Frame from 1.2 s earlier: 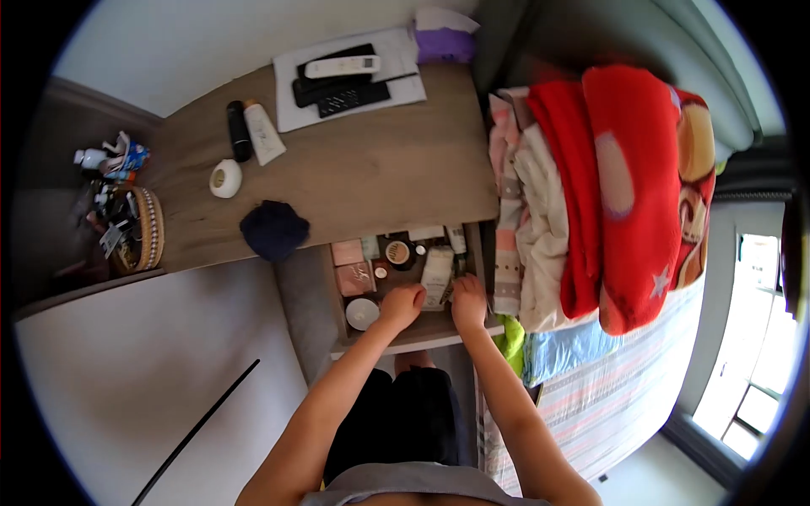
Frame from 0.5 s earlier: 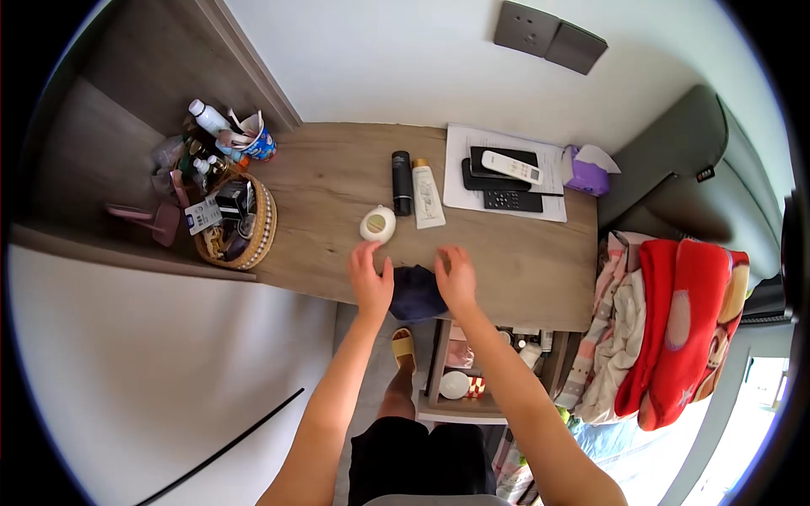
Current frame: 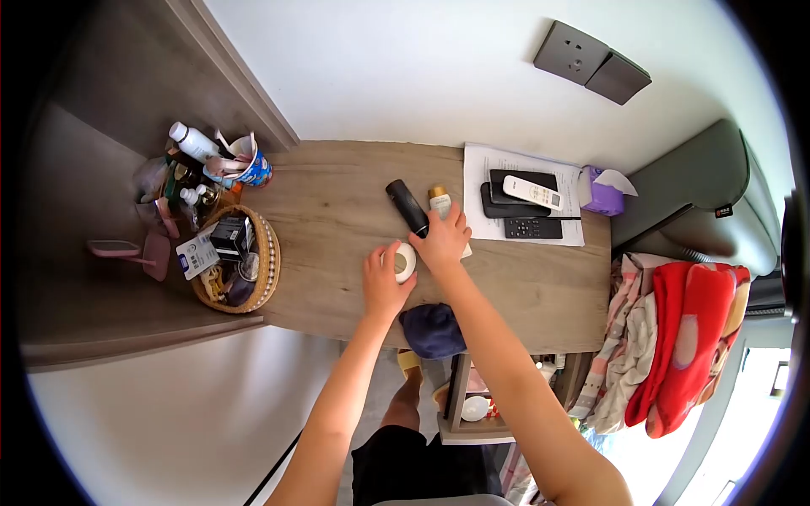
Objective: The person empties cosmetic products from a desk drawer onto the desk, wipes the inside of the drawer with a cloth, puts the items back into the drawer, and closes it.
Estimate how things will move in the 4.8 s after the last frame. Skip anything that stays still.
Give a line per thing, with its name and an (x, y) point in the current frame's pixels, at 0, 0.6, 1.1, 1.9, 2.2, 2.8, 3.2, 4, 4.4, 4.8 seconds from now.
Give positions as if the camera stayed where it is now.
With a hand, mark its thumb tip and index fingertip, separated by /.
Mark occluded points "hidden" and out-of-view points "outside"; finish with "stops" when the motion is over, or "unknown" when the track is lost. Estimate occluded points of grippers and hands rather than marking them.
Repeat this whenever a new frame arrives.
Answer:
round white cosmetic jar: (401, 262) (428, 319) (541, 417) (585, 402) stops
black cosmetic bottle: (409, 209) (512, 279) (577, 389) (543, 405) (534, 391) hidden hidden (521, 402) stops
white tube with gold cap: (447, 215) (524, 294) (580, 399) (552, 408) (555, 411) (528, 398) (531, 393) (532, 397) (535, 404) (535, 404)
wooden desk drawer: (500, 396) (500, 396) (500, 396) (500, 396) (500, 396) (500, 396) (500, 396) (500, 396) (513, 387) (524, 370)
left hand: (411, 275)/(397, 244) (442, 325)/(404, 301) (524, 427)/(532, 404) (548, 404)/(540, 392) (542, 398)/(530, 387) (521, 402)/(520, 391) (525, 403)/(527, 390) (501, 421)/(504, 415) (473, 430)/(477, 427) (464, 408)/(470, 402)
right hand: (414, 235)/(432, 214) (501, 305)/(515, 293) (561, 405)/(575, 397) (537, 425)/(547, 411) (552, 415)/(555, 408) (533, 404)/(542, 390) (533, 406)/(536, 395) (525, 418)/(527, 407) (519, 439)/(526, 430) (524, 404)/(534, 392)

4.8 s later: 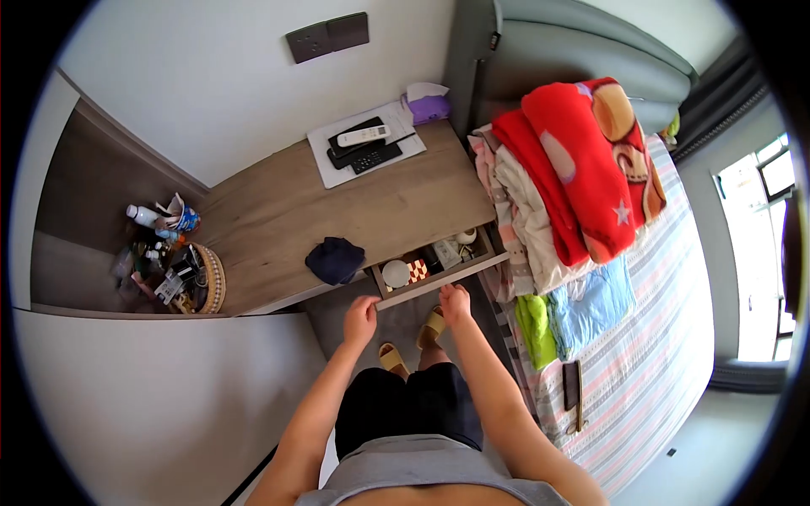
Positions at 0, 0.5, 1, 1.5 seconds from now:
dark navy cloth: (334, 259) (338, 239) (469, 194) (434, 143)
left hand: (374, 305)/(377, 299) (370, 240)/(359, 224) (481, 215)/(487, 197) (434, 136)/(436, 137)
right hand: (444, 291)/(457, 282) (442, 253)/(437, 243) (491, 232)/(484, 221) (473, 134)/(465, 140)

